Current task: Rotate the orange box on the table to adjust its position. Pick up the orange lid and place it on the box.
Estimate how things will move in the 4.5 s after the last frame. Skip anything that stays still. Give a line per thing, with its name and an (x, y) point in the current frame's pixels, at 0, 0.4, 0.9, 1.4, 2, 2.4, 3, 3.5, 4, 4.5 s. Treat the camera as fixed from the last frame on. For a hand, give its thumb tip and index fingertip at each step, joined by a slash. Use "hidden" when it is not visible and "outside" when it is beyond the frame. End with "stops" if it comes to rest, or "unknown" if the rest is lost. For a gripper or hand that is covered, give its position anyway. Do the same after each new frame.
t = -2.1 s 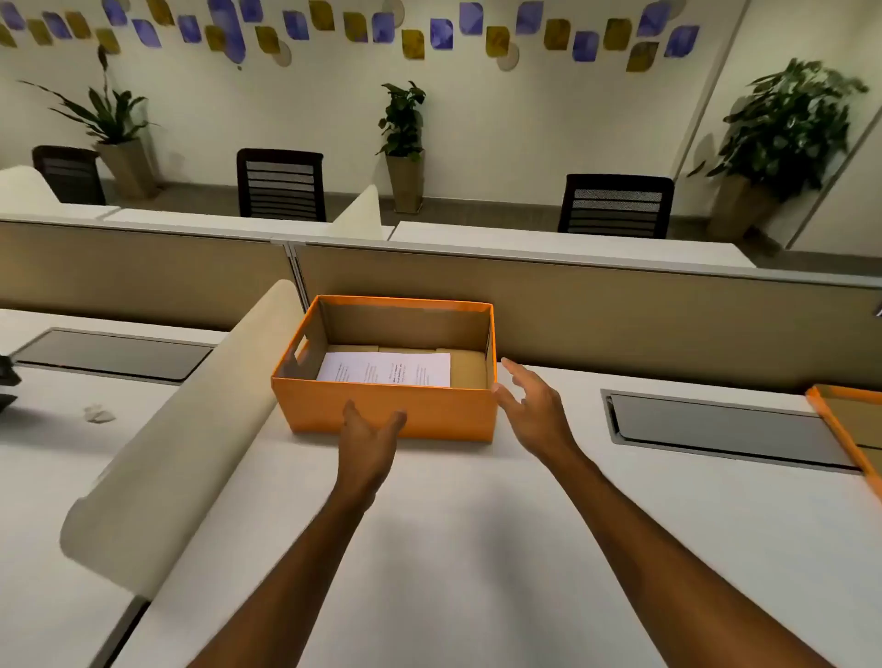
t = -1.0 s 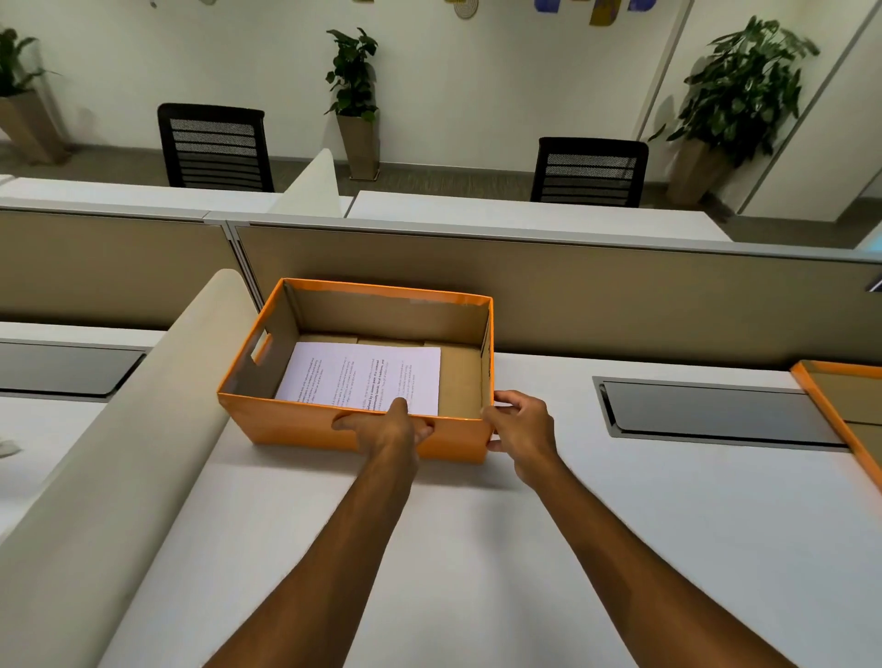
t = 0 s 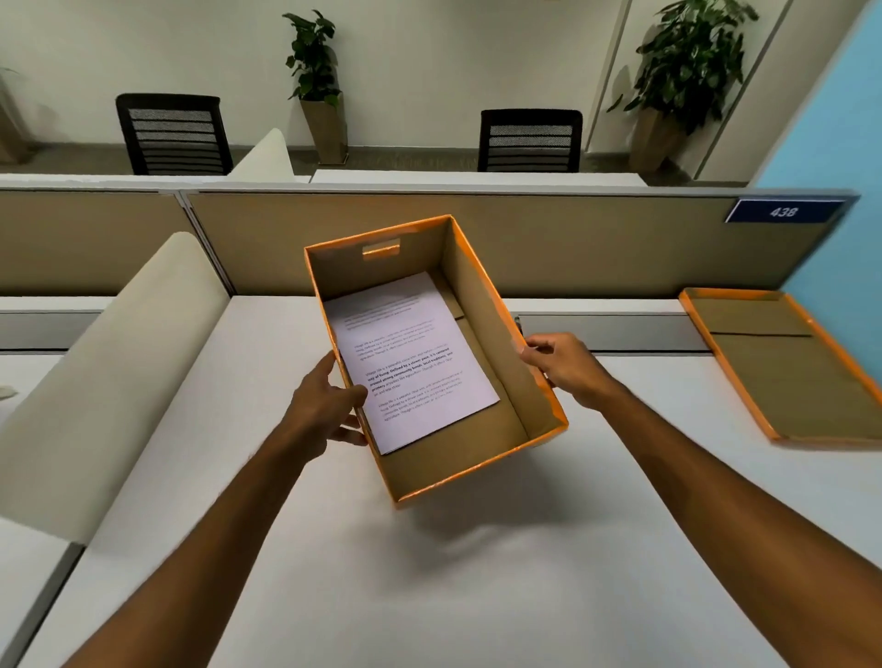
orange cardboard box with paper inside: (430, 358) (512, 401) (588, 471) (627, 545) (624, 553) (599, 535) stops
left hand: (371, 393)/(346, 351) (444, 438)/(416, 386) (516, 514)/(485, 452) (554, 591)/(530, 524) (560, 589)/(538, 528) (586, 599)/(535, 538) (728, 642)/(693, 569) (867, 581)/(830, 495) (860, 453)/(816, 410) (811, 437)/(771, 429)
right hand: (523, 347)/(521, 356) (633, 412)/(626, 422) (737, 505)/(727, 518) (785, 597)/(778, 614) (779, 599)/(779, 622) (807, 604)/(790, 594) outside outside outside outside

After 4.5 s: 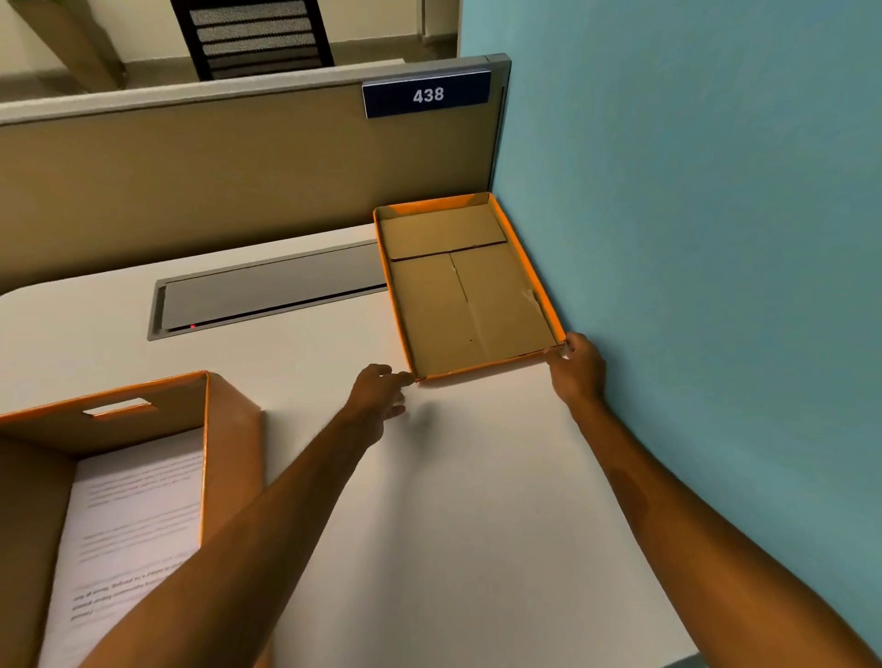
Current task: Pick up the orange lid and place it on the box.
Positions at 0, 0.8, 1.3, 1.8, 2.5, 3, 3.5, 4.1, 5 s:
orange box lid: (464, 288) (460, 284) (393, 284) (203, 321) outside (28, 302) (6, 294) (36, 420) (94, 578)
left hand: (414, 382)/(396, 376) (401, 366)/(408, 356) (337, 393)/(322, 366) (96, 522)/(101, 524) unknown
right hand: (556, 351)/(558, 348) (547, 334)/(549, 327) (497, 376)/(488, 360) (329, 455)/(360, 416) outside outside (82, 585)/(209, 470) (107, 645)/(182, 568) outside

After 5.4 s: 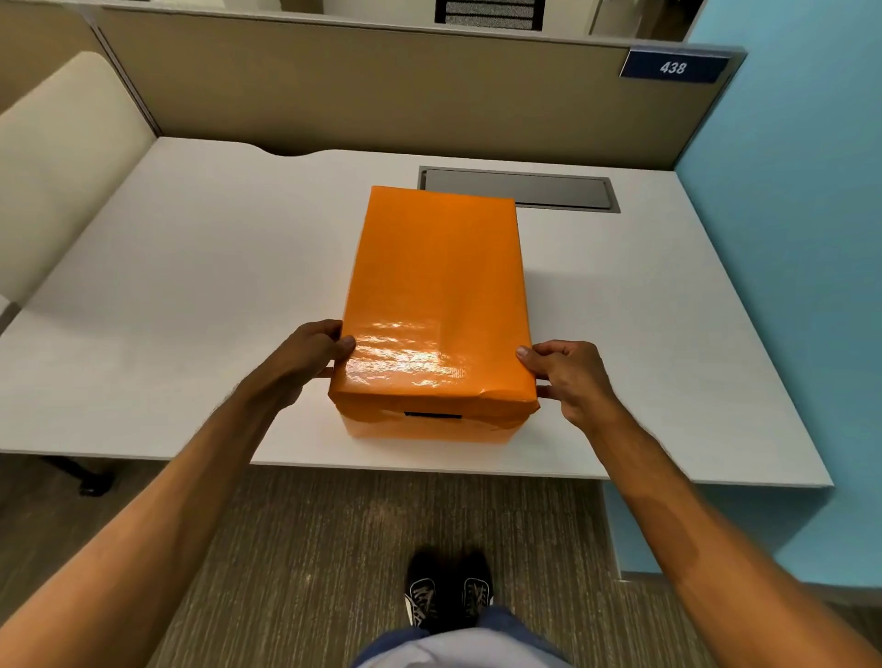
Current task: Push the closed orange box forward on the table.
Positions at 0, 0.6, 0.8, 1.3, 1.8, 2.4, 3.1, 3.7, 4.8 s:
orange cardboard box with paper inside: (436, 348) (436, 348) (436, 348) (436, 348) (436, 348) (436, 348) (436, 348) (432, 335) (292, 258)
orange box lid: (440, 293) (437, 296) (436, 294) (438, 298) (439, 309) (440, 313) (439, 295) (433, 288) (273, 199)
left hand: (352, 337)/(357, 327) (353, 340)/(352, 321) (360, 323)/(352, 305) (369, 247)/(371, 261) (378, 193)/(374, 214) (377, 198)/(371, 217) (368, 286)/(355, 272) (372, 296)/(348, 270) (210, 213)/(187, 202)
right hand: (519, 349)/(526, 345) (516, 350)/(531, 329) (517, 329)/(531, 310) (512, 257)/(523, 250) (509, 204)/(513, 209) (509, 205)/(511, 212) (511, 292)/(523, 282) (496, 305)/(515, 278) (339, 208)/(360, 187)

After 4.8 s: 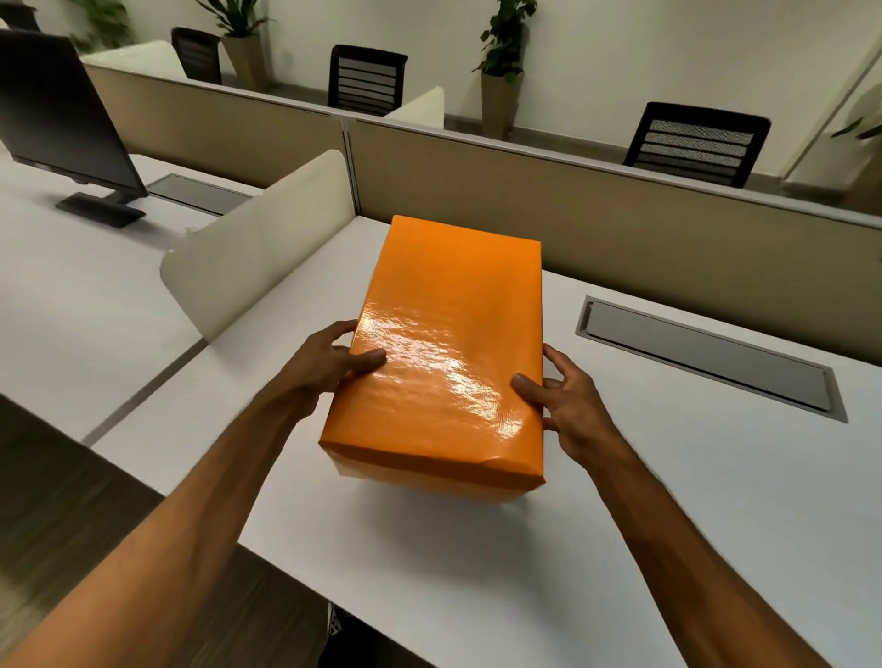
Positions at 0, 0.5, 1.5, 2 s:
orange cardboard box with paper inside: (440, 386) (375, 319) (356, 281) (356, 276)
orange box lid: (448, 342) (359, 262) (345, 217) (345, 213)
left hand: (387, 348)/(368, 321) (301, 258)/(296, 245) (303, 206)/(303, 205) (305, 208)/(298, 196)
right hand: (514, 373)/(537, 343) (397, 281)/(432, 268) (375, 232)/(405, 230) (381, 228)/(406, 230)

